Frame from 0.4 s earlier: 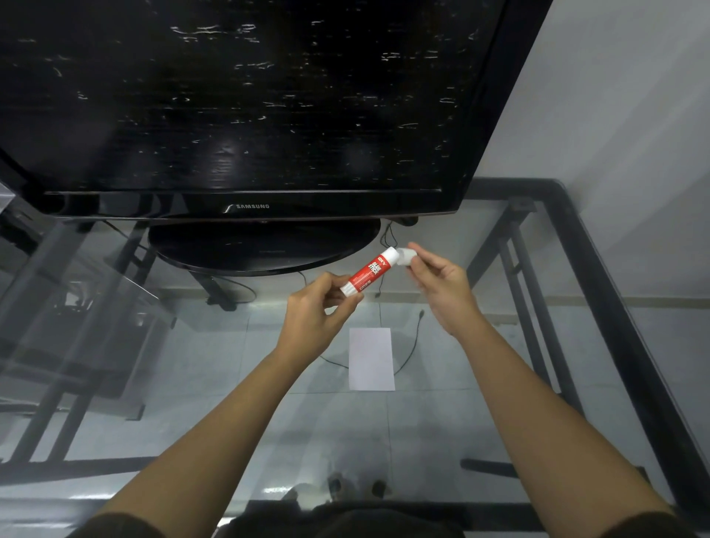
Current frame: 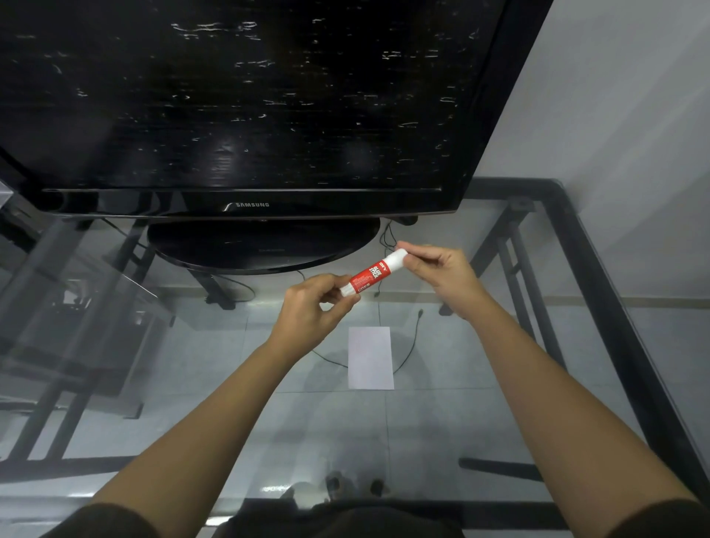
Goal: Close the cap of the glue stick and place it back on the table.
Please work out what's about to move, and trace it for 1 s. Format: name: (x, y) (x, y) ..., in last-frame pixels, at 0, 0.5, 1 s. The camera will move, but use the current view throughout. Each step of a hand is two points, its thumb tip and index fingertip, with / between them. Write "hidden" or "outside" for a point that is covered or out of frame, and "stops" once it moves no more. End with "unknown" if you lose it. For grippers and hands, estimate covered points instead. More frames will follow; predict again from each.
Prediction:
red and white glue stick: (371, 274) (370, 279) (399, 284)
white glue stick cap: (396, 260) (394, 266) (416, 273)
right hand: (405, 261)/(398, 242) (400, 266)/(394, 247) (401, 287)/(403, 282)

